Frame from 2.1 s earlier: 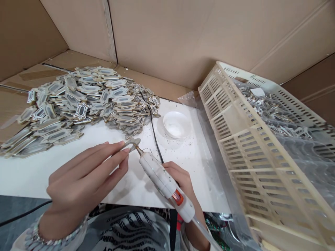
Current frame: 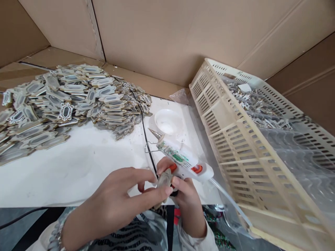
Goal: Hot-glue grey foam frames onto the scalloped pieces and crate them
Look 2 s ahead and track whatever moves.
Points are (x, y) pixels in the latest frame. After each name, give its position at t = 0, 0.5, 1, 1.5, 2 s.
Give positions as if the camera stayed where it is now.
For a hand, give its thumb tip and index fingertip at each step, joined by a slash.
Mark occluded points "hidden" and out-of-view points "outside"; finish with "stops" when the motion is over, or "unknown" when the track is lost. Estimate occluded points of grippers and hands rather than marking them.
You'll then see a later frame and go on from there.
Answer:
white hot glue gun: (181, 159) (180, 158) (183, 157) (160, 187) (149, 188)
scalloped piece with grey foam frame: (164, 183) (161, 207) (137, 170) (113, 151) (109, 153)
left hand: (150, 189)/(165, 189) (154, 193)/(163, 195) (133, 170)/(140, 159) (105, 155)/(110, 149) (108, 158)/(115, 148)
right hand: (170, 180)/(160, 177) (171, 176)/(160, 173) (170, 170)/(161, 170) (151, 183)/(150, 185) (148, 180)/(144, 184)

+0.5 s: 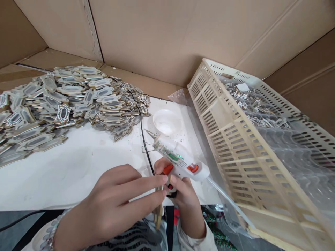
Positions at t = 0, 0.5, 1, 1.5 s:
white hot glue gun: (178, 158) (181, 157) (158, 188) (147, 189)
scalloped piece with grey foam frame: (159, 208) (134, 171) (111, 152) (106, 154)
left hand: (152, 194)/(161, 196) (130, 171)/(138, 160) (103, 157)/(107, 151) (106, 159)/(112, 149)
right hand: (169, 177)/(159, 174) (168, 171)/(159, 170) (149, 184)/(148, 186) (146, 181)/(142, 185)

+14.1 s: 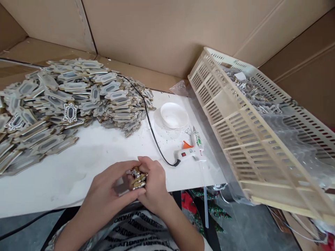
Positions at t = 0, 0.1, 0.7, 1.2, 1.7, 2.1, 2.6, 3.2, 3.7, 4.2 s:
gold-edged scalloped open frame: (138, 178) (138, 178) (140, 174) (137, 169) (141, 170) (146, 157) (147, 152) (147, 152) (147, 152) (151, 154)
gold-edged scalloped open frame: hidden hidden hidden (130, 164) (130, 164) (130, 164) (127, 160) (125, 158) (126, 164) (128, 165)
gold-edged scalloped open frame: hidden hidden hidden hidden hidden hidden (132, 179) (133, 169) (135, 173) (134, 169)
gold-edged scalloped open frame: hidden hidden hidden hidden (146, 174) (146, 174) (146, 177) (148, 167) (143, 170) (143, 170)
gold-edged scalloped open frame: hidden hidden hidden (161, 173) hidden hidden hidden (160, 164) (160, 164) hidden
left hand: (145, 185)/(142, 164) (144, 180)/(140, 165) (130, 179)/(138, 175) (124, 182)/(134, 183) (124, 184)/(134, 178) (128, 184)/(137, 178) (127, 188)/(140, 180) (127, 177)/(141, 170) (134, 188)/(135, 175) (134, 185)/(139, 177)
right hand: (134, 177)/(135, 158) (136, 177)/(137, 156) (143, 173)/(140, 157) (157, 172)/(155, 162) (153, 168)/(145, 163) (153, 157)/(152, 153) (155, 176)/(144, 171) (152, 169)/(148, 163) (144, 182)/(141, 171) (149, 168)/(148, 159)

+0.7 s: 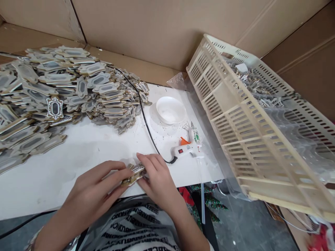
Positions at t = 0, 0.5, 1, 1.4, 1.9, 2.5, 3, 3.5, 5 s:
gold-edged scalloped open frame: (134, 174) (131, 168) (135, 169) (141, 155) (141, 149) (141, 149) (141, 149) (145, 152) (141, 163)
gold-edged scalloped open frame: hidden (121, 164) (121, 164) (121, 164) (118, 160) (114, 158) (115, 165) (118, 165) (114, 162)
gold-edged scalloped open frame: hidden hidden hidden hidden (126, 178) (127, 168) (128, 172) (128, 167) (124, 162)
gold-edged scalloped open frame: hidden hidden (138, 175) (138, 175) (139, 177) (141, 166) (137, 169) (137, 169) (132, 168)
gold-edged scalloped open frame: hidden (156, 171) hidden hidden hidden (155, 162) (155, 162) hidden (149, 160)
left hand: (122, 180)/(131, 175) (117, 183)/(127, 182) (116, 184)/(128, 177) (121, 184)/(130, 178) (120, 188)/(134, 179) (120, 177)/(135, 169) (127, 189)/(128, 175) (127, 185)/(133, 177) (131, 179)/(130, 168)
right hand: (137, 172)/(133, 155) (152, 170)/(150, 160) (148, 167)/(138, 162) (147, 155)/(146, 151) (150, 175)/(138, 170) (147, 168)/(143, 161) (138, 181)/(135, 169) (144, 166)/(142, 157) (149, 171)/(148, 161)

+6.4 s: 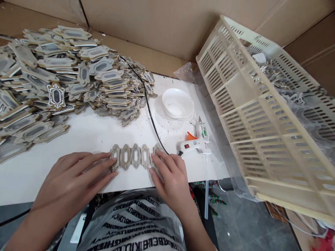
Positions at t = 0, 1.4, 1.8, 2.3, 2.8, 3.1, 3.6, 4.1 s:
left hand: (108, 170)/(116, 164) (106, 173)/(113, 164) (54, 171)/(63, 160) (86, 168)/(87, 162) (84, 153)/(88, 156) (93, 153)/(91, 151) (92, 150)/(90, 153) (86, 147)/(84, 153)
right hand: (153, 168)/(151, 156) (148, 167)/(146, 157) (152, 168)/(148, 160) (120, 178)/(112, 172) (133, 172)/(123, 168) (133, 173)/(124, 169) (138, 170)/(129, 167) (140, 172)/(132, 167)

